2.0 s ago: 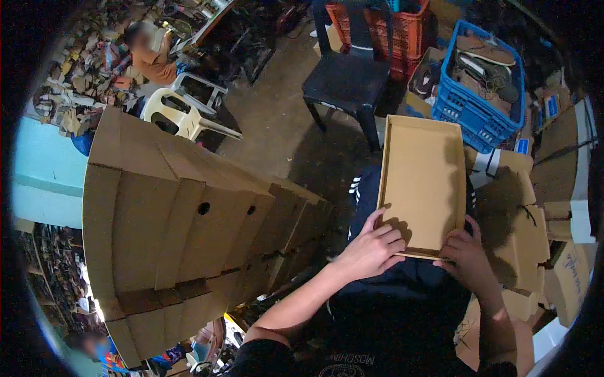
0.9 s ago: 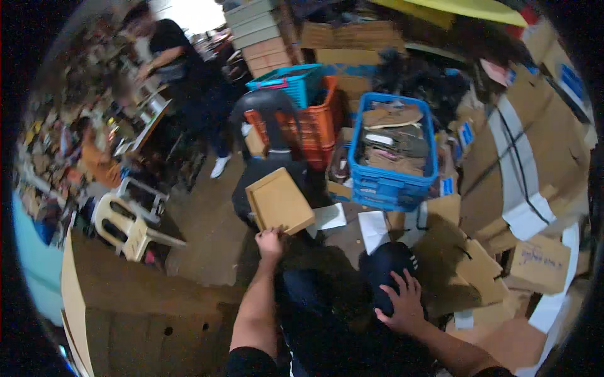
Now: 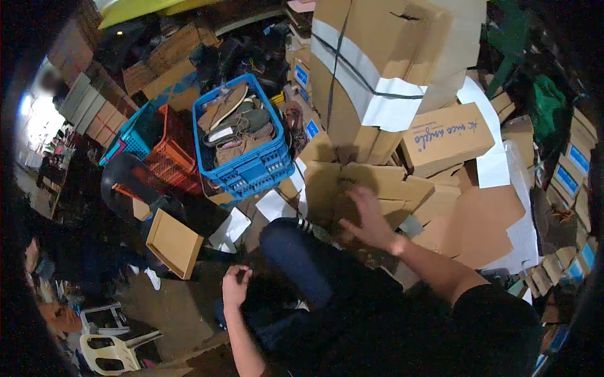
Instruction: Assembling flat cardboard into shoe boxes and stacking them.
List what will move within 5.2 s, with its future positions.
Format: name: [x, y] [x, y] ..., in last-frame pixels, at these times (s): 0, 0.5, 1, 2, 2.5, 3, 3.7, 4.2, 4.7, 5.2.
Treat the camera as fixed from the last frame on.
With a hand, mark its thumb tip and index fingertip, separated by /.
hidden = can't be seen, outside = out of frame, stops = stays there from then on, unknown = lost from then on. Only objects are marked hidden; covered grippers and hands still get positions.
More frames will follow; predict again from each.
brown cardboard shoe box blank: [359, 203] [359, 203] [362, 207] [255, 91] [208, 165] [267, 258] [261, 263] [250, 274] [247, 267] [242, 255]
left hand: [249, 271]/[245, 269] [259, 266]/[254, 263] [259, 268]/[254, 266] [234, 252]/[227, 248] [207, 254]/[203, 240] [240, 310]/[247, 309] [257, 338]/[252, 328] [251, 304]/[242, 304] [267, 302]/[264, 302] [269, 292]/[263, 293]
right hand: [345, 220]/[351, 191] [382, 211]/[386, 175] [390, 189]/[391, 175] outside unknown

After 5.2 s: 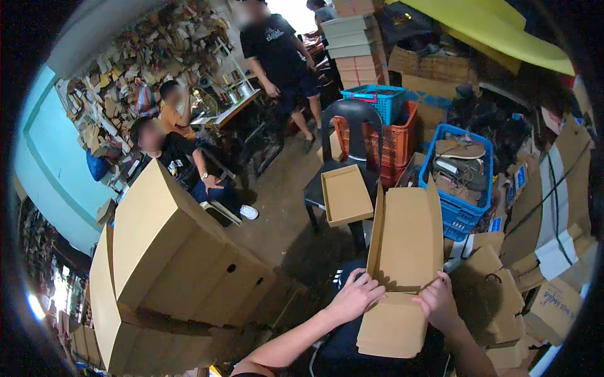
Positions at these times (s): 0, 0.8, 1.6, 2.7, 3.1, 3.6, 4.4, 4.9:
brown cardboard shoe box blank: [406, 259] [397, 265] [403, 267] [395, 264] [401, 264] [402, 261] [400, 262] [396, 270]
left hand: [382, 298]/[377, 294] [372, 302]/[393, 290] [373, 302]/[390, 292] [364, 309]/[372, 295] [372, 311]/[378, 294] [411, 305]/[412, 298] [408, 302]/[410, 294] [362, 314]/[366, 304]
right hand: [414, 302]/[420, 299] [408, 302]/[408, 293] [427, 324]/[433, 297] [416, 308]/[414, 289] [416, 312]/[415, 287] [428, 307]/[426, 280] [420, 310]/[422, 305] [430, 306]/[430, 305]

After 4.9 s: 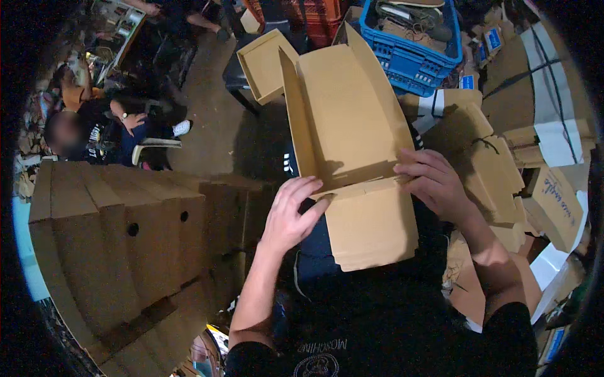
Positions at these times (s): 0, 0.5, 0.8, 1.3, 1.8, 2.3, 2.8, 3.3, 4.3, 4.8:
brown cardboard shoe box blank: [354, 141] [351, 136] [354, 137] [359, 140] [386, 124] [391, 126] [356, 124] [289, 165] [306, 272] [312, 274]
left hand: [326, 209]/[325, 197] [327, 208]/[323, 200] [341, 196]/[336, 172] [327, 177]/[327, 167] [401, 201]/[405, 178] [434, 217]/[432, 210] [453, 218]/[457, 182] [264, 222]/[273, 223] [358, 157]/[366, 152] [359, 155]/[363, 152]
right hand: [412, 187]/[413, 186] [414, 180]/[414, 180] [411, 176]/[412, 174] [449, 193]/[446, 176] [442, 200]/[450, 187] [445, 204]/[440, 187] [451, 172]/[444, 161] [406, 132]/[389, 134] [367, 168]/[365, 175] [367, 165]/[362, 173]

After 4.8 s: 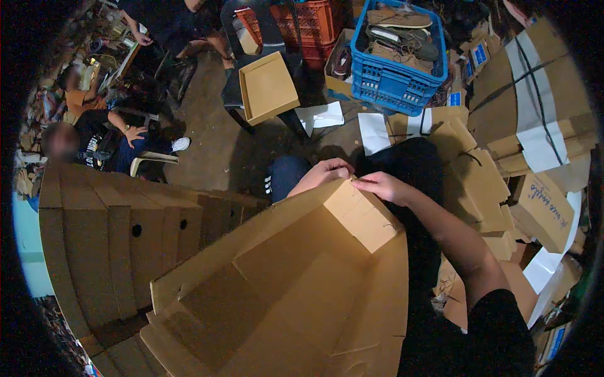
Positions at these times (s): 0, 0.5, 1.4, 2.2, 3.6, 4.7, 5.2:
brown cardboard shoe box blank: [302, 287] [297, 284] [286, 279] [285, 279] [284, 276] [286, 278] [292, 268]
left hand: [346, 173]/[351, 170] [336, 187]/[346, 182] [348, 181]/[350, 181] [350, 183]/[351, 179] [353, 185]/[341, 181] [355, 188]/[346, 184] [352, 180]/[344, 169]
right hand: [354, 183]/[350, 190] [359, 198]/[354, 182] [383, 213]/[381, 185] [380, 225]/[378, 180] [381, 207]/[379, 186] [382, 220]/[370, 192] [375, 171]/[377, 168]

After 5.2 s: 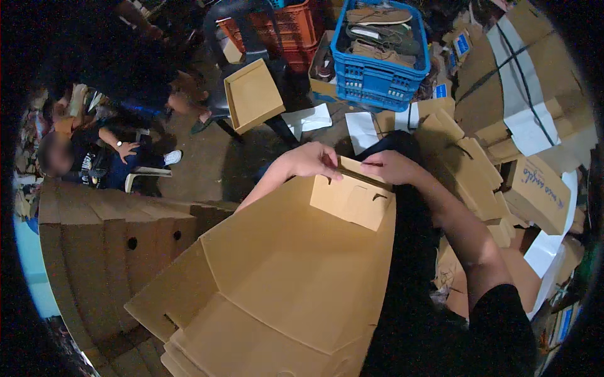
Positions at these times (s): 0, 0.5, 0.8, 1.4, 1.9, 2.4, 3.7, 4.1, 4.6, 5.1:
brown cardboard shoe box blank: [288, 271] [290, 275] [295, 276] [298, 277] [302, 277] [304, 280] [306, 280] [308, 282] stops
left hand: [339, 180]/[331, 170] [334, 180]/[328, 163] [336, 164]/[339, 161] [328, 167]/[330, 167] [332, 169]/[333, 168] [334, 170]/[336, 169] stops
right hand: [362, 169]/[365, 165] [355, 169]/[359, 174] [345, 168]/[346, 177] [346, 169]/[345, 183] [341, 177]/[342, 187] [338, 186]/[345, 190] [355, 177]/[355, 169] [350, 184]/[349, 178] [344, 172]/[348, 178] [342, 186]/[352, 186]

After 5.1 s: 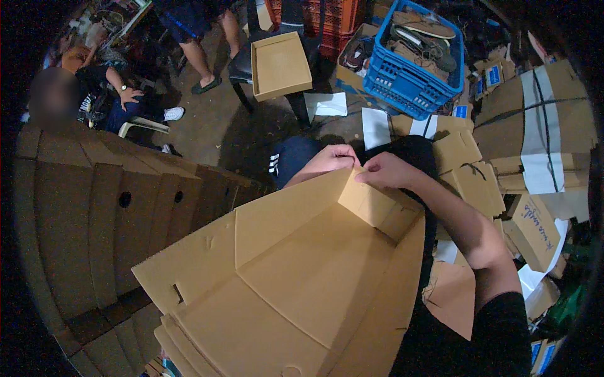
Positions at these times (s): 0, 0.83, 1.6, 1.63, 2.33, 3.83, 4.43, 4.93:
right hand: [358, 178]/[366, 181] [364, 179]/[369, 173] [389, 204]/[388, 184] [397, 209]/[394, 188] [409, 212]/[405, 194] [404, 203]/[406, 195] [367, 183]/[374, 178] [365, 182]/[370, 179]

